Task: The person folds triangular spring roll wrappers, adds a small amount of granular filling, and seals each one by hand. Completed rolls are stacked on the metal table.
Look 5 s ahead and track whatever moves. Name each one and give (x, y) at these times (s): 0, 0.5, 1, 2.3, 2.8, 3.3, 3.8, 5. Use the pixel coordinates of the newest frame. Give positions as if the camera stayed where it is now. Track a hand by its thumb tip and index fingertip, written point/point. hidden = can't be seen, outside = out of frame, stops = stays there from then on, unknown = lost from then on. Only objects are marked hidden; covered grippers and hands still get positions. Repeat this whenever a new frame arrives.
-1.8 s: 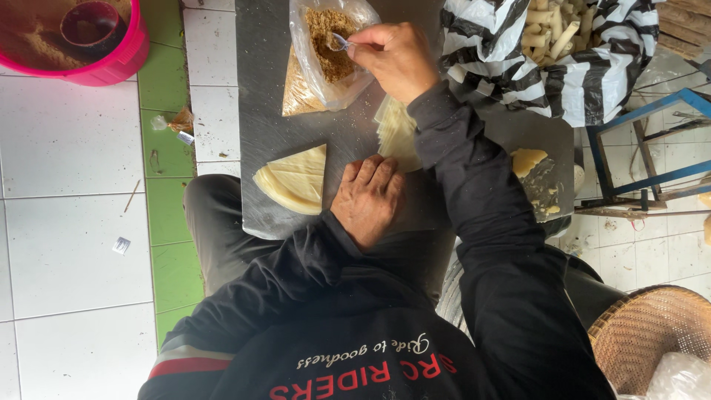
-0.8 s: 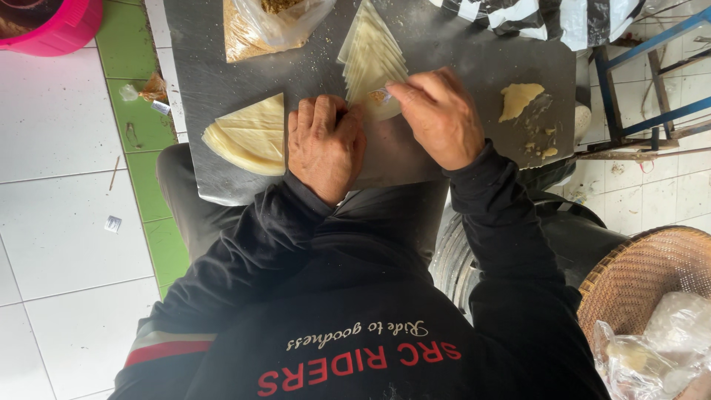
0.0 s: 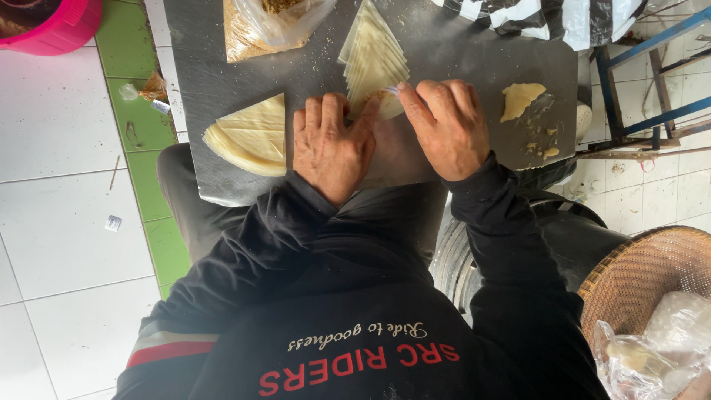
small clear plastic spoon: (391, 91) (372, 41) outside (387, 91) outside (389, 28) (445, 70) (454, 69)
left hand: (368, 129)/(377, 95) (359, 126)/(358, 95) (359, 135)/(356, 102) (361, 122)/(374, 84) (348, 132)/(347, 95) (343, 121)/(340, 111) (348, 121)/(344, 111) (350, 120)/(354, 107)
right hand: (413, 106)/(402, 85) (390, 47)/(389, 32) outside (410, 106)/(394, 85) outside (359, 6)/outside (449, 89)/(460, 83) (402, 111)/(434, 75)

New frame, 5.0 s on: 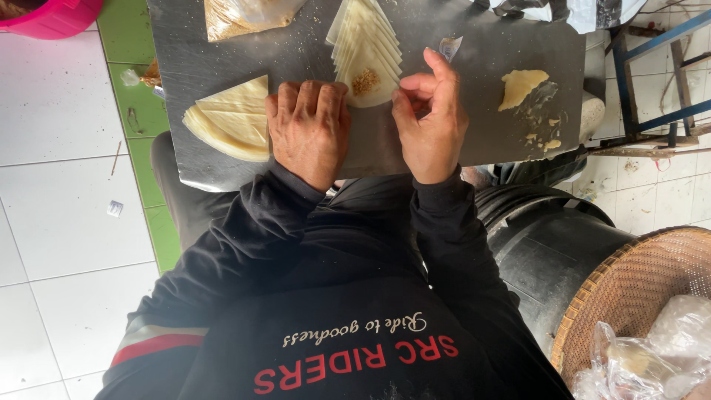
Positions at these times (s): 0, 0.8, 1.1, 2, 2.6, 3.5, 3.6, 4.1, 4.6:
triangular spring roll wrapper: (366, 77) (366, 79) (366, 75) (363, 73) (362, 71) (363, 68) (364, 68) (362, 61) (358, 58)
left hand: (341, 101)/(343, 86) (357, 98)/(359, 69) (356, 100)/(366, 65) (356, 104)/(364, 86) (350, 104)/(366, 82) (350, 82)/(363, 73) (355, 81)/(361, 74) (363, 82)/(360, 73) (356, 71)/(359, 62)
right hand: (396, 92)/(428, 52) (377, 100)/(401, 56) (378, 103)/(390, 72) (375, 102)/(382, 88) (381, 96)/(380, 84) (384, 97)/(383, 87) (386, 90)/(384, 84) (381, 64)/(381, 62) (382, 62)/(381, 45)

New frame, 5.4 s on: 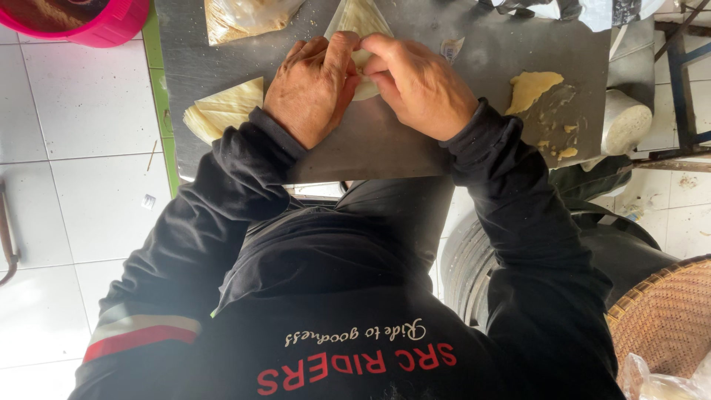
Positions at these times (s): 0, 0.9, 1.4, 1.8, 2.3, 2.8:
triangular spring roll wrapper: (360, 60) (363, 60) (363, 56) (362, 53) (359, 48) (356, 45)
left hand: (352, 79)/(355, 42) (355, 80)/(351, 70) (355, 72)/(350, 65) (357, 69)/(350, 59) (354, 60)/(348, 53) (351, 53)/(344, 46)
right hand: (374, 77)/(370, 41) (376, 71)/(373, 57) (372, 70)/(365, 32) (370, 64)/(360, 22) (371, 56)/(358, 14) (368, 55)/(360, 11)

